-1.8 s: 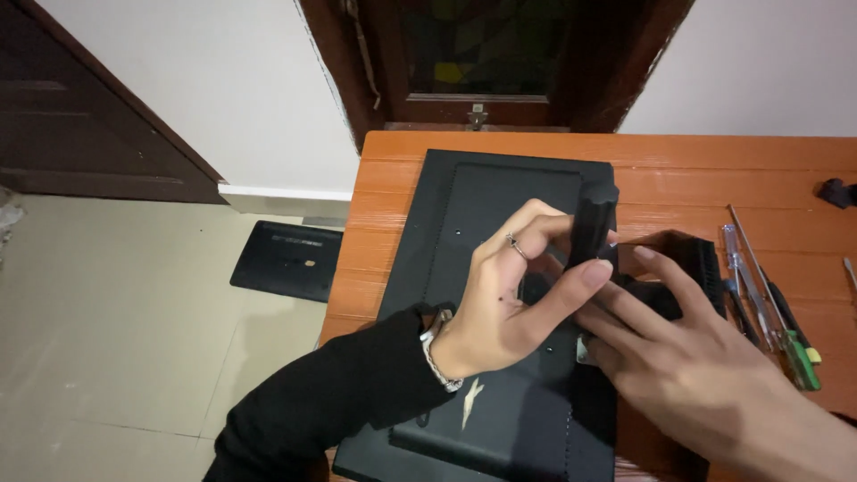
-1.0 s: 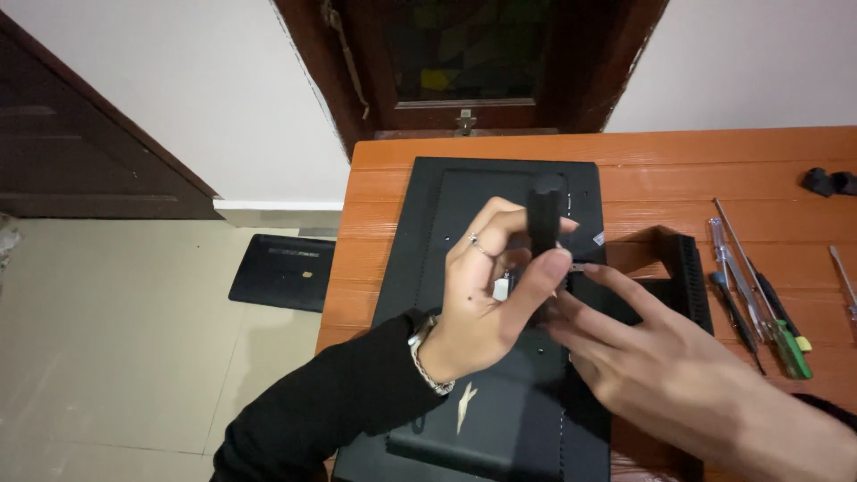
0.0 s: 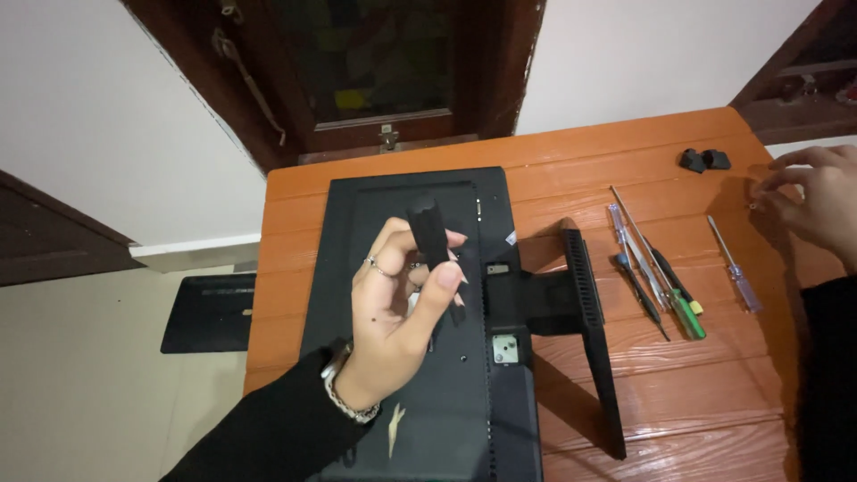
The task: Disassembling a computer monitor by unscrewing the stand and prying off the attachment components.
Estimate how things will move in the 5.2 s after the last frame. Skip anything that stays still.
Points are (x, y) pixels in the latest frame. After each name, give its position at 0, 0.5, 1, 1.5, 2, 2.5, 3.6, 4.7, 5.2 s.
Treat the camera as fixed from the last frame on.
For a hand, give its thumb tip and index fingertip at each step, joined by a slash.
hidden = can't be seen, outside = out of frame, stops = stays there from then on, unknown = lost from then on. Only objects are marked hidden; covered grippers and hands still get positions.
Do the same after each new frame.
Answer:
black monitor with stand: (418, 328) (418, 328) (418, 328) (418, 328) (416, 337) (428, 346) (466, 286) (432, 283) (438, 282)
thick black-handled screwdriver: (433, 245) (438, 250) (446, 252) (395, 418) (348, 456) (317, 481) (255, 330) (307, 476) (344, 427)
left hand: (452, 268)/(457, 245) (456, 267)/(461, 245) (465, 273)/(470, 248) (430, 441)/(421, 395) outside outside/(304, 463) (307, 365)/(266, 356) (328, 457)/(323, 452) (366, 418)/(361, 422)
right hand: (758, 191)/(765, 188) (754, 201)/(752, 194) (689, 196)/(668, 179) (605, 349)/(569, 212) (606, 381)/(570, 252) (604, 463)/(607, 343) (575, 429)/(592, 337) (632, 269)/(638, 275) (603, 285)/(608, 276)

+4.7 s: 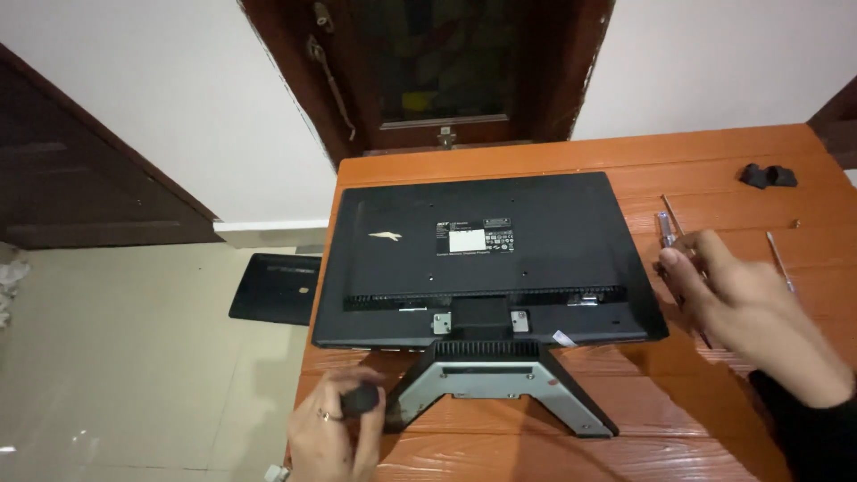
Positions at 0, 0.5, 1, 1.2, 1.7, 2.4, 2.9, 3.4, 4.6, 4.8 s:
black monitor with stand: (475, 257) (481, 260) (491, 260) (497, 255) (510, 250) (518, 268) stops
thick black-handled screwdriver: (358, 402) (390, 369) (401, 381) (402, 366) (370, 316) (333, 248) (340, 203) (337, 198) (326, 187) (328, 189)
long green-handled screwdriver: (672, 218) (672, 218) (672, 218) (672, 218) (672, 218) (672, 218) (672, 218) (672, 218) (735, 251) (688, 221)
flat silver metal tool: (692, 268) (692, 268) (692, 268) (692, 268) (692, 268) (692, 268) (692, 268) (692, 268) (713, 256) (670, 247)
black tool with yellow end: (723, 290) (723, 290) (723, 290) (723, 290) (723, 290) (723, 290) (723, 290) (723, 290) (753, 264) hidden
left hand: (375, 390)/(371, 386) (409, 363)/(404, 368) (425, 365)/(411, 370) (428, 350)/(410, 355) (400, 301)/(385, 302) (356, 234)/(363, 244) (361, 193)/(368, 216) (352, 190)/(364, 207) (343, 180)/(355, 203) (344, 182)/(357, 206)
right hand: (665, 262)/(673, 270) (638, 280)/(645, 274) (643, 286)/(628, 296) (647, 289)/(635, 295) (645, 329)/(634, 334) (580, 383)/(555, 395) (597, 412)/(564, 412) (723, 309)/(708, 316) (770, 318)/(756, 285) (705, 264)/(681, 240)

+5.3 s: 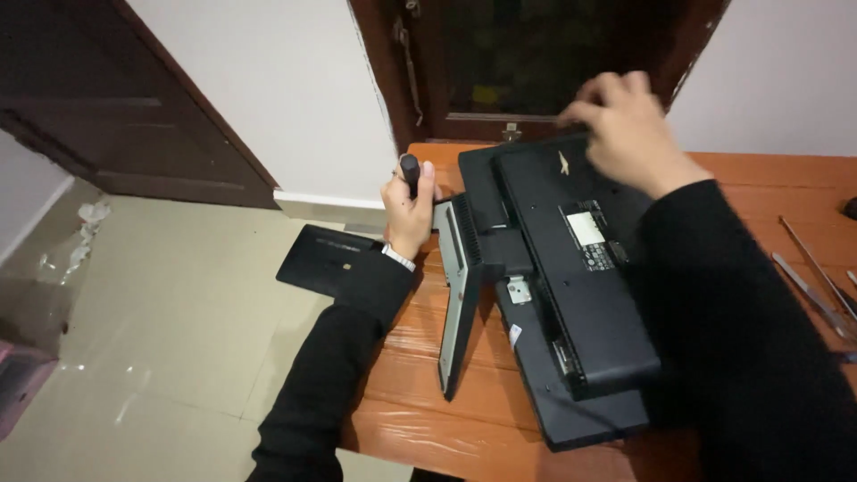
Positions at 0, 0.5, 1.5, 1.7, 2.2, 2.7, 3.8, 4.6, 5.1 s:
thick black-handled screwdriver: (411, 173) (395, 179) (591, 262) (592, 247) (569, 250) (568, 251) (572, 256) (574, 256) (568, 264)
left hand: (427, 168)/(431, 192) (409, 169)/(417, 181) (557, 294)/(578, 260) (547, 266)/(549, 225) (490, 242)/(529, 216) (491, 245)/(524, 218) stops
right hand: (605, 138)/(568, 126) (806, 310)/(743, 308) (576, 299)/(569, 253) (585, 256)/(588, 234) (562, 270)/(567, 238) (554, 272)/(570, 244) (550, 274)/(582, 246) (559, 268)/(581, 251) (573, 273)/(573, 254)

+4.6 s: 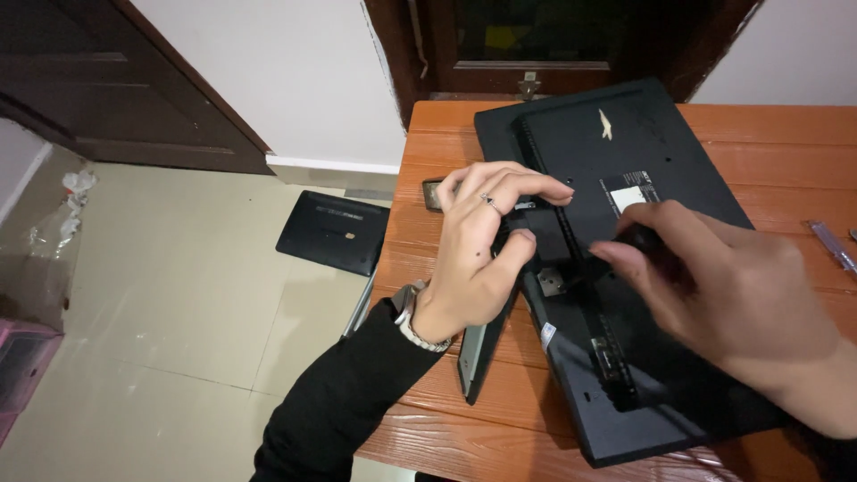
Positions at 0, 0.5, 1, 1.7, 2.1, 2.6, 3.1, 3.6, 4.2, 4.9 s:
thick black-handled screwdriver: (627, 246) (618, 255) (614, 267) (597, 246) (594, 254) (596, 252) (591, 249) (602, 236) (603, 251) (604, 249)
left hand: (525, 237)/(566, 197) (525, 239)/(566, 200) (551, 242)/(575, 196) (591, 274)/(598, 192) (614, 284)/(585, 242) (593, 269)/(581, 244) (597, 277)/(569, 248) (600, 269)/(591, 233) (593, 271)/(601, 221) (621, 288)/(586, 237)
right hand: (606, 260)/(635, 239) (623, 267)/(626, 244) (687, 286)/(623, 276) (612, 306)/(566, 250) (613, 253)/(603, 230) (664, 244)/(603, 236) (639, 238)/(581, 230) (613, 278)/(605, 197) (652, 244)/(589, 250) (639, 251)/(603, 240)

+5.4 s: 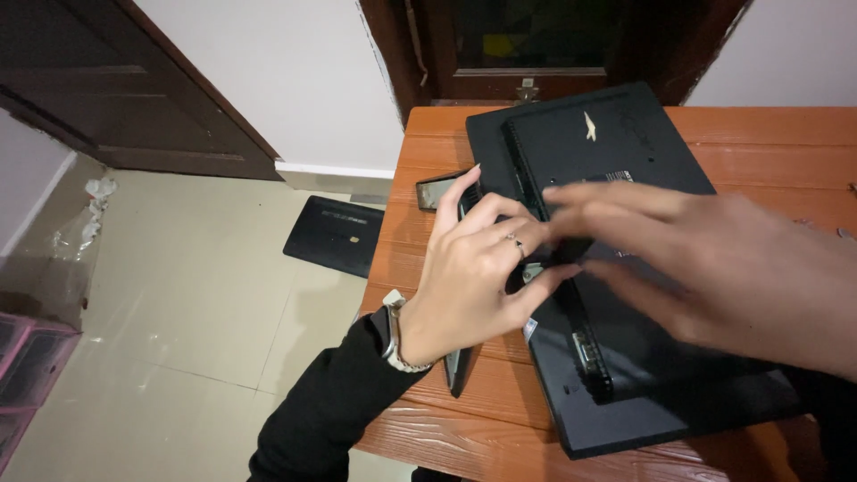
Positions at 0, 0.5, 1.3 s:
thick black-handled screwdriver: (568, 249) (568, 254) (524, 224)
left hand: (571, 268)/(547, 247) (575, 276)/(562, 230) (545, 251)/(508, 229)
right hand: (589, 275)/(555, 244) (625, 239)/(573, 247) (612, 239)/(606, 230)

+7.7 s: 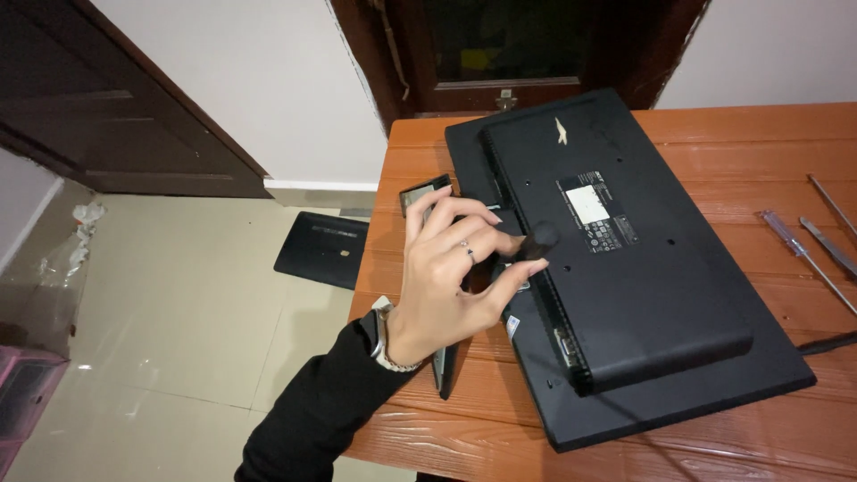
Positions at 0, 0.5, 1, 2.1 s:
left hand: (544, 263)/(510, 260) (546, 261)/(512, 260) (537, 261)/(512, 249) (541, 262)/(518, 243)

